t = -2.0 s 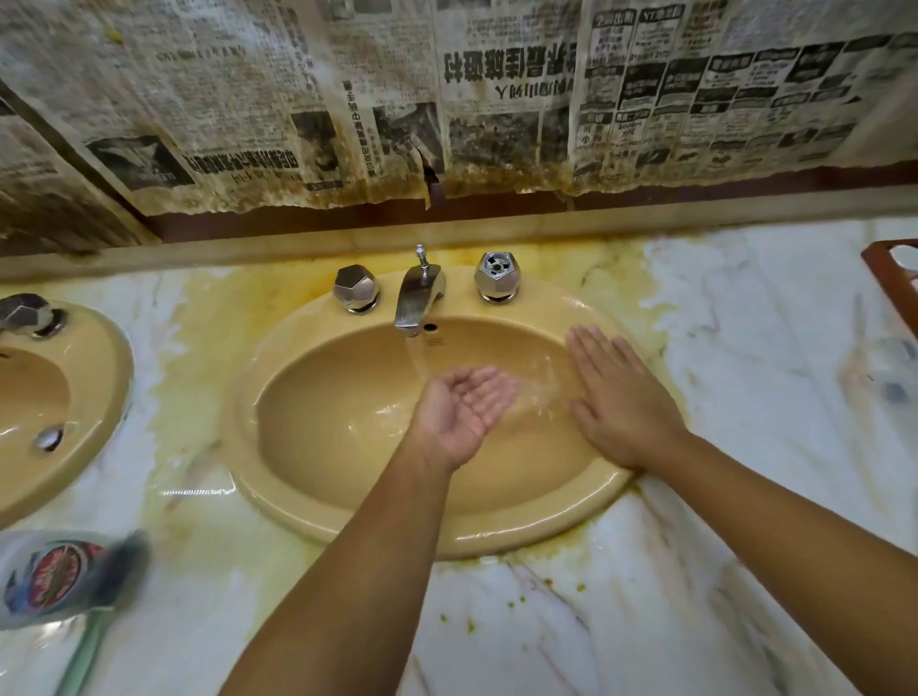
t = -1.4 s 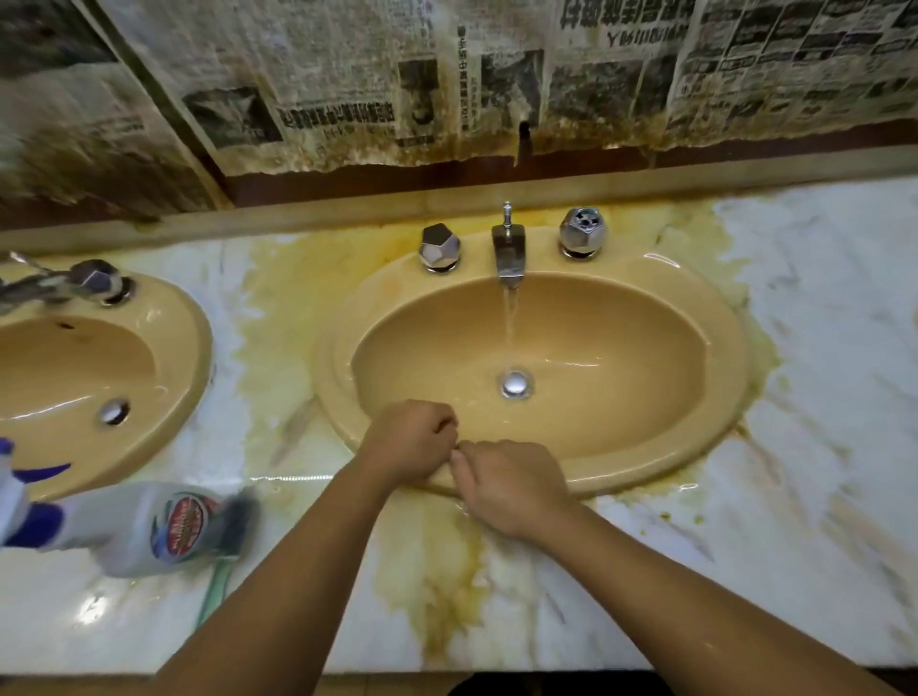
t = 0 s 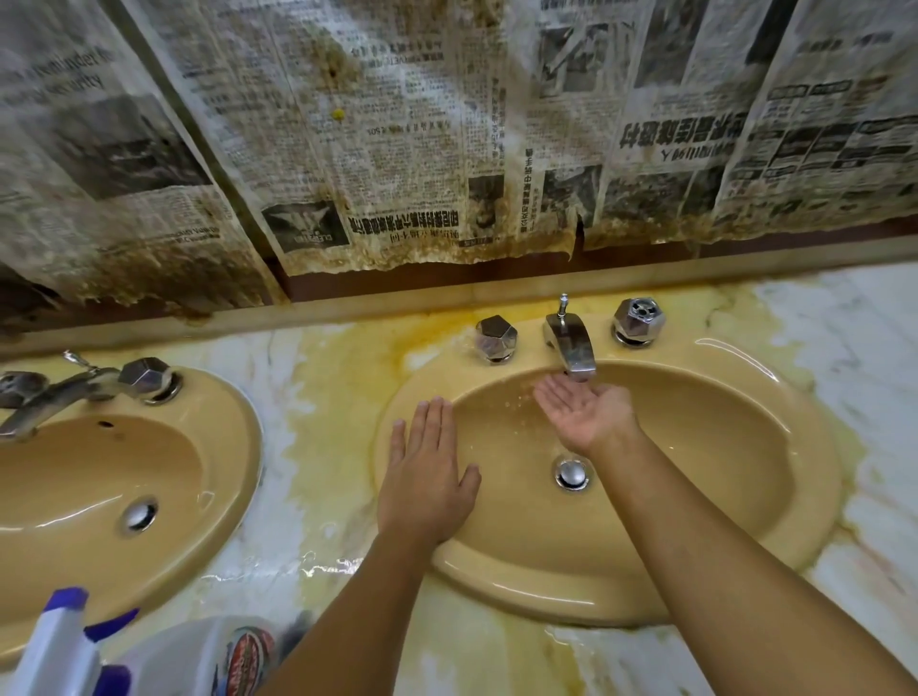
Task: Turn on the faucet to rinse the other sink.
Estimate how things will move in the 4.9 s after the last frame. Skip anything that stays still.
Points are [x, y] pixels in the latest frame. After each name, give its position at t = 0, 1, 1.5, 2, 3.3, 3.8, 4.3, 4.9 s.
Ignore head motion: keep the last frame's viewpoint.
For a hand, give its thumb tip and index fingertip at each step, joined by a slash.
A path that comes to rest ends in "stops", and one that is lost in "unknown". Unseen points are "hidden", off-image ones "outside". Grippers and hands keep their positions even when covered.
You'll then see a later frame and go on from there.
left hand: [473, 459]/[444, 398] [462, 453]/[440, 397] [439, 487]/[428, 433] [506, 502]/[477, 444] [513, 377]/[468, 365] [507, 381]/[469, 349] [492, 469]/[476, 429] outside
right hand: [584, 379]/[544, 374] [569, 393]/[535, 382] [565, 542]/[590, 578] [568, 555]/[576, 579] [622, 304]/[625, 316] [613, 349]/[630, 308] [571, 481]/[563, 452] outside/[433, 692]

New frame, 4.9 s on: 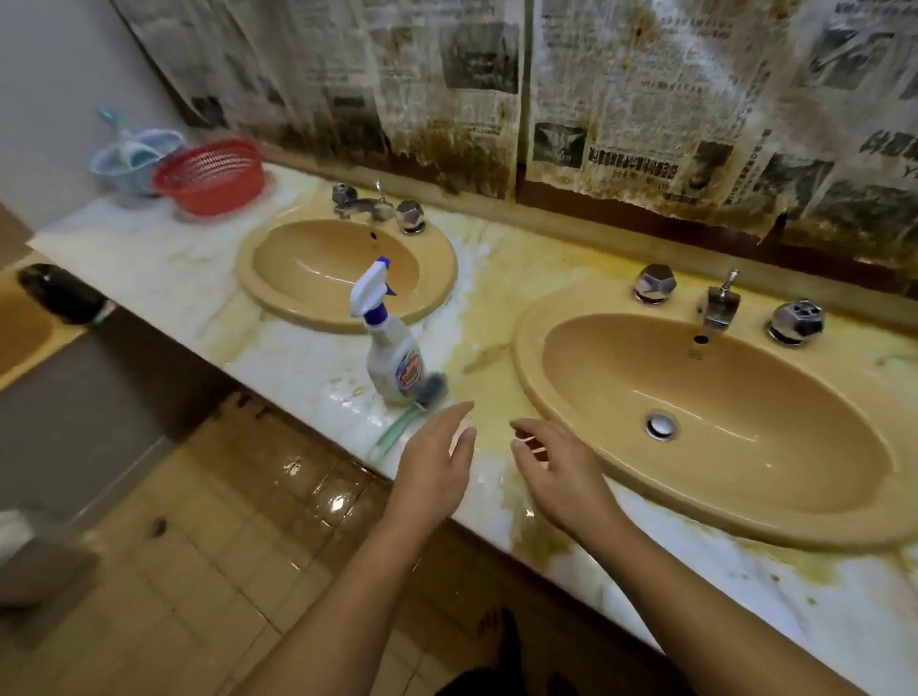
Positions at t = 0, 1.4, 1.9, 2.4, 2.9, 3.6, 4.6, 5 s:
white spray bottle with dark blue collar: [390, 349] [398, 345] [375, 345] [241, 285] [146, 218] [142, 120] [195, 145] [217, 144]
green-handled scrub brush: [410, 413] [430, 410] [421, 405] [295, 338] [192, 269] [176, 169] [212, 188] [227, 176]
left hand: [471, 429]/[472, 402] [379, 377]/[374, 334] [361, 368]/[356, 326] [240, 309]/[226, 270] [141, 239]/[136, 212] [146, 139]/[142, 122] [184, 161]/[185, 144] [183, 169]/[191, 153]
right hand: [518, 443]/[511, 423] [415, 406]/[429, 379] [403, 377]/[412, 369] [276, 311]/[285, 302] [175, 243]/[184, 237] [173, 151]/[179, 145] [208, 173]/[221, 169] [199, 181]/[219, 182]

